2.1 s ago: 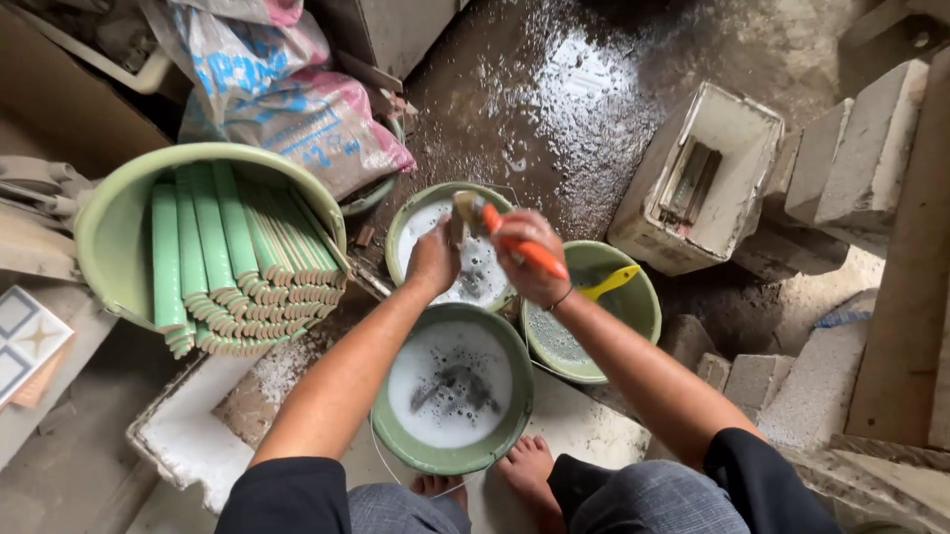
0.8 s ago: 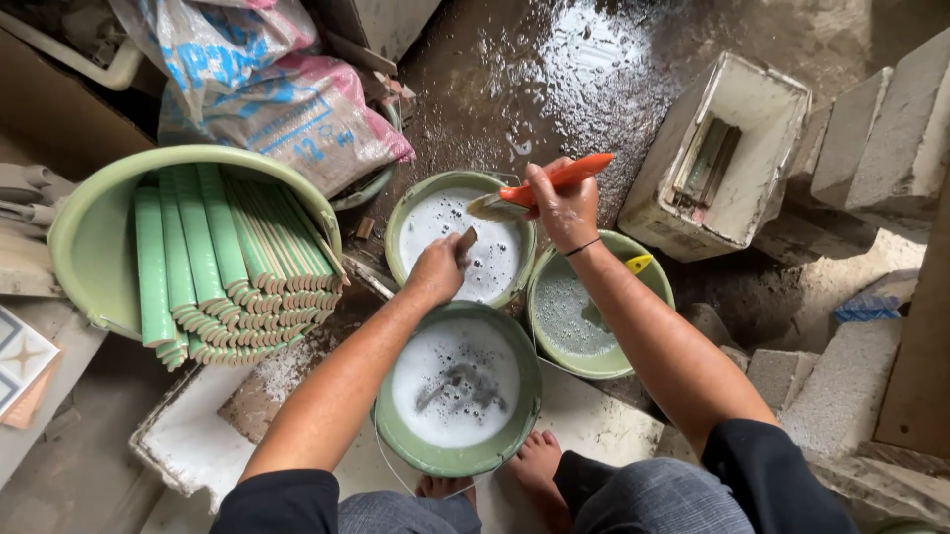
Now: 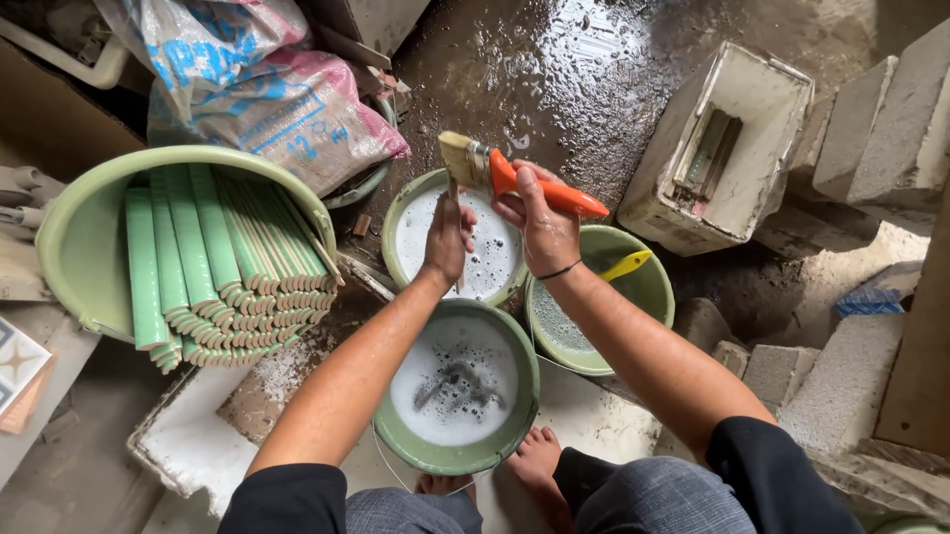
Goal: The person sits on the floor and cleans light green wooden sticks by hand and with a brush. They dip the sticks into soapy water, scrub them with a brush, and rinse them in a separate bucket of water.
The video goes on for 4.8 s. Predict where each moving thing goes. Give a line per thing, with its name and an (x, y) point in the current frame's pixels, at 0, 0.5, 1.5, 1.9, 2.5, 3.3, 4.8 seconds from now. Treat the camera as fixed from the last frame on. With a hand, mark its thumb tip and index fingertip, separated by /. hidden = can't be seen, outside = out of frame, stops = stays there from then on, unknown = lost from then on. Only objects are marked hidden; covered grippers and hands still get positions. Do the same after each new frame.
orange-handled paintbrush: (517, 178) (506, 196) (500, 212) (507, 193) (543, 235) (548, 232) (528, 224)
light green stick with tan underside: (454, 227) (453, 220) (438, 192) (456, 204) (393, 169) (406, 164) (460, 201)
left hand: (452, 198)/(467, 193) (431, 187)/(457, 171) (403, 175)/(436, 153) (420, 167)/(456, 152) (352, 151)/(365, 129) (389, 149)/(368, 132) (431, 171)/(464, 163)
right hand: (519, 166)/(515, 160) (511, 182)/(506, 175) (502, 200)/(495, 190) (513, 188)/(505, 181) (552, 227)/(543, 219) (561, 227)/(549, 216) (525, 220)/(516, 214)

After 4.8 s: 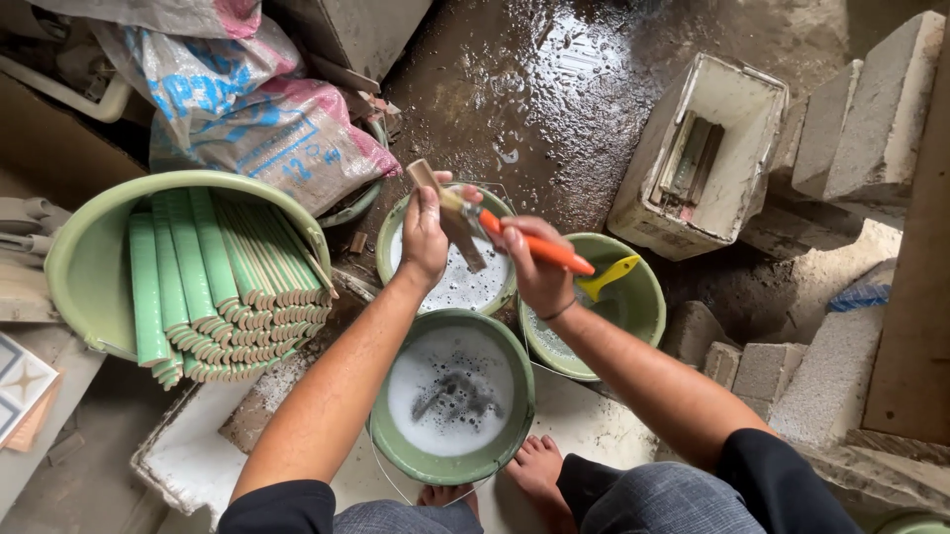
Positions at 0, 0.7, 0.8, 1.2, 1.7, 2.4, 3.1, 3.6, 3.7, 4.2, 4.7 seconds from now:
orange-handled paintbrush: (512, 234) (500, 215) (502, 229) (503, 231) (506, 215) (499, 248) (457, 251) stops
light green stick with tan underside: (447, 215) (454, 228) (444, 211) (446, 214) (411, 235) (413, 198) (409, 254) (412, 363) (407, 366) (426, 387) (431, 357)
grey scrubbing cloth: (453, 395) (453, 395) (453, 395) (453, 395) (453, 395) (453, 395) (443, 387) (449, 380) (441, 377) (458, 374) (443, 387)
left hand: (418, 187)/(449, 179) (435, 195)/(460, 193) (409, 192)/(446, 176) (409, 193)/(443, 182) (374, 196)/(411, 180) (384, 176)/(429, 165) (409, 226)/(419, 206) (421, 343)/(418, 328) (413, 346)/(411, 335) (449, 343)/(436, 327) (423, 387)/(423, 361)
right hand: (509, 230)/(500, 225) (504, 207)/(497, 201) (503, 226)/(494, 221) (497, 229)/(491, 225) (496, 214)/(497, 211) (486, 241)/(485, 238) (462, 398)/(451, 383) (463, 385)/(455, 360) (448, 381)/(454, 348) (461, 339)/(465, 333) (434, 361)/(433, 354)

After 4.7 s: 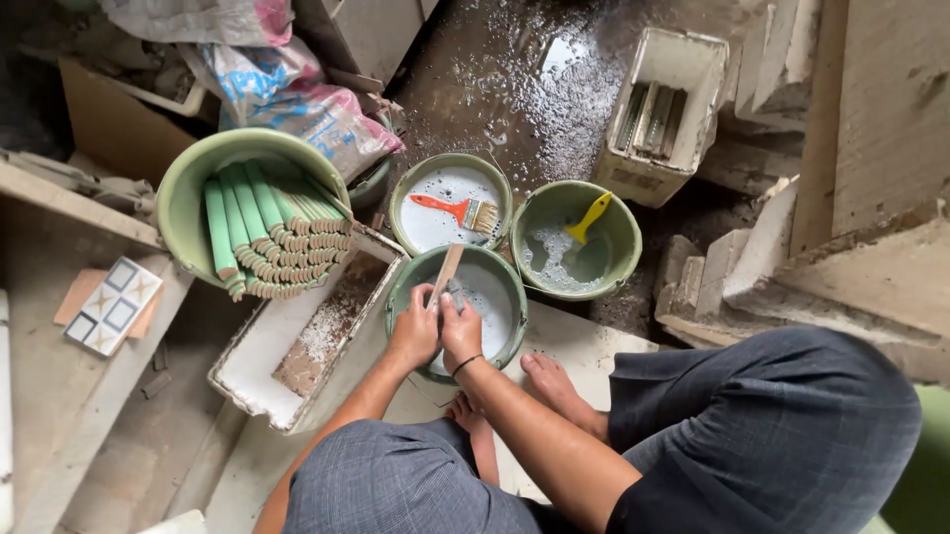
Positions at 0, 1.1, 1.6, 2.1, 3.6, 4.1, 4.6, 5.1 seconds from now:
light green stick with tan underside: (441, 289) (440, 323) (437, 325) (436, 325) (447, 323) (434, 310) (439, 321) (440, 316)
grey scrubbing cloth: (450, 304) (472, 292) (471, 291) (472, 295) (484, 294) (451, 315) (472, 294) (473, 291)
left hand: (434, 308)/(433, 290) (435, 341)/(442, 322) (432, 340)/(438, 321) (433, 338)/(435, 321) (439, 341)/(445, 322) (420, 337)/(428, 315) (430, 343)/(436, 323) (430, 335)/(436, 317)
right hand: (444, 296)/(444, 293) (460, 282)/(458, 291) (457, 283)/(456, 292) (455, 290)/(451, 302) (468, 279)/(457, 296) (432, 302)/(427, 315) (456, 280)/(453, 296) (458, 281)/(448, 298)

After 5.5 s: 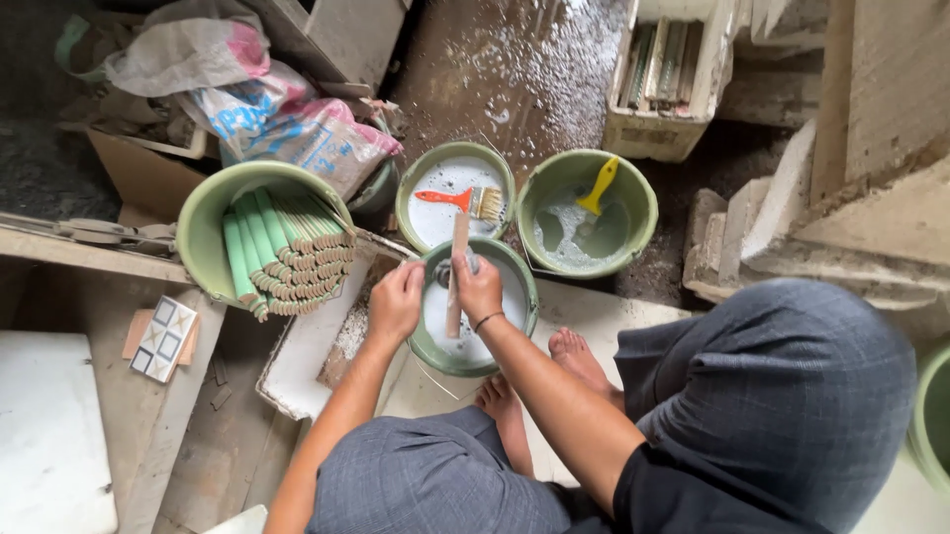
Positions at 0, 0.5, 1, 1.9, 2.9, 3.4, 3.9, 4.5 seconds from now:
light green stick with tan underside: (457, 274) (417, 242) (404, 244) (400, 275) (408, 281) (441, 277) (446, 269) (438, 276)
grey scrubbing cloth: (471, 264) (450, 276) (436, 281) (461, 265) (456, 274) (474, 248) (467, 258) (456, 257)
left hand: (421, 268)/(425, 263) (405, 210)/(407, 230) (388, 210)/(391, 236) (418, 248)/(419, 261) (428, 249)/(428, 271) (453, 271)/(449, 285) (446, 280)/(441, 290) (441, 283)/(435, 295)
right hand: (455, 254)/(459, 274) (425, 274)/(436, 287) (417, 281)/(423, 280) (479, 228)/(443, 238) (452, 237)/(445, 253) (462, 235)/(464, 258) (460, 234)/(459, 241) (454, 238)/(444, 255)

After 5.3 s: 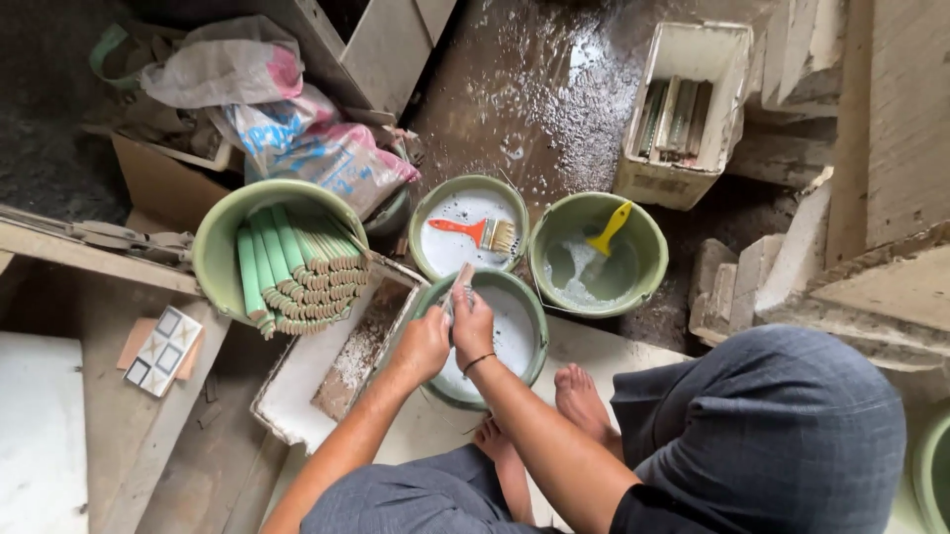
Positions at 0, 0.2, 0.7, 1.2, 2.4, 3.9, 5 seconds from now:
light green stick with tan underside: (450, 301) (452, 308) (458, 262) (459, 275) (457, 313) (449, 325) (447, 306)
grey scrubbing cloth: (463, 300) (474, 283) (458, 292) (452, 307) (483, 285) (476, 296) (436, 342)
left hand: (447, 318)/(442, 329) (453, 323)/(446, 332) (441, 316)/(438, 324) (444, 330)/(438, 337) (436, 352)/(433, 358) (433, 366)/(430, 371) (434, 355)/(429, 358)
right hand: (453, 286)/(449, 295) (471, 265)/(464, 276) (446, 278)/(442, 288) (444, 293)/(439, 308) (475, 275)/(466, 286) (479, 279)/(470, 291) (438, 311)/(438, 328)

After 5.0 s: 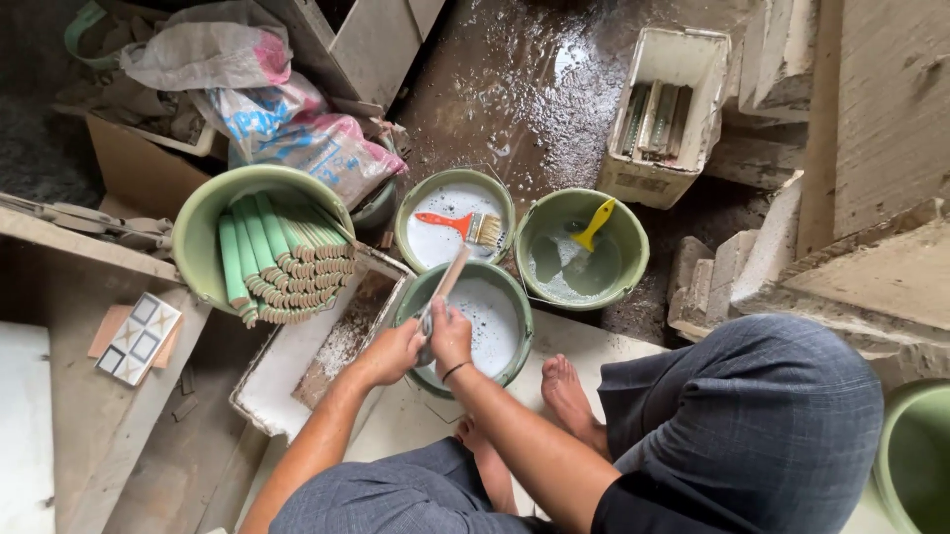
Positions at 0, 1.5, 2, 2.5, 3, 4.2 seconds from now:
light green stick with tan underside: (441, 294) (450, 307) (455, 267) (454, 263) (384, 258) (441, 293)
grey scrubbing cloth: (429, 329) (473, 275) (448, 303) (451, 298) (447, 297) (469, 288)
left hand: (428, 341)/(422, 345) (435, 346)/(430, 356) (439, 335)/(436, 343) (445, 320)/(440, 326) (380, 250)/(389, 269) (442, 314)/(441, 288)
right hand: (431, 299)/(431, 316) (469, 270)/(461, 286) (442, 289)/(440, 305) (439, 284)/(436, 298) (428, 303)/(433, 299) (474, 260)/(463, 264)

